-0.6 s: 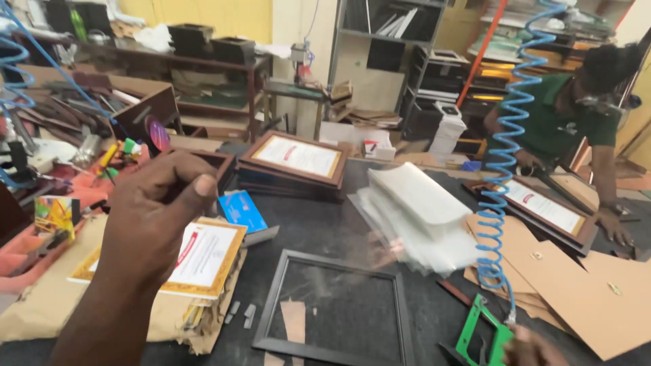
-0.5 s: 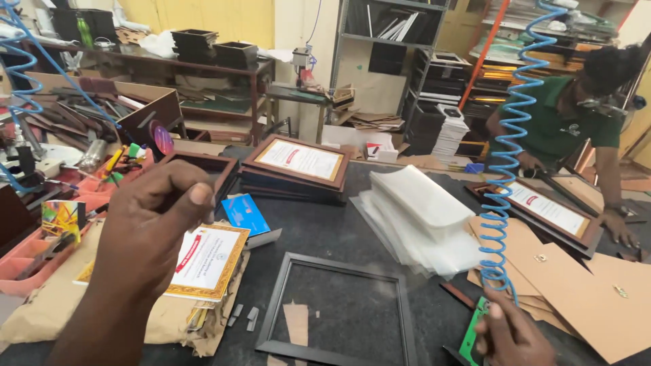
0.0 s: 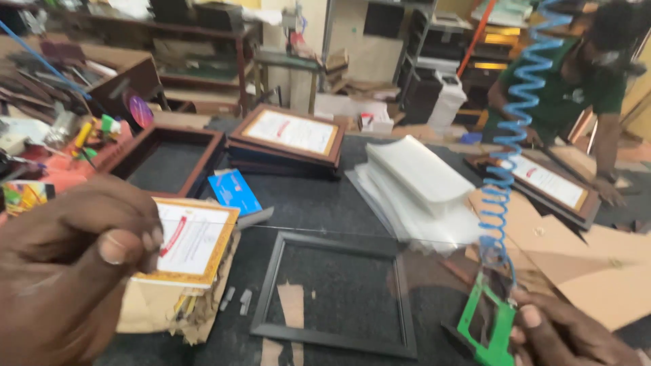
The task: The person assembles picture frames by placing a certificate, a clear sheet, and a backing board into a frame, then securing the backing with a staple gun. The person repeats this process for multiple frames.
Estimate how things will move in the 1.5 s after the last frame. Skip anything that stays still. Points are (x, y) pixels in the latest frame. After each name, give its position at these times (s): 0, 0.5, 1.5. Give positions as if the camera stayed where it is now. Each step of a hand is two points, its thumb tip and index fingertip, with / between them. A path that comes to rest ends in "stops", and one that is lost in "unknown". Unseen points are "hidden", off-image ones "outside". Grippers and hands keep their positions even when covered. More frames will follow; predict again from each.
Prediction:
clear plastic sheet: (336, 297) (355, 265) (344, 277)
left hand: (136, 232)/(147, 240) (254, 247)/(258, 236) (270, 308)/(278, 302)
right hand: (532, 312)/(520, 296) (472, 263)/(468, 254) (408, 286)/(411, 275)

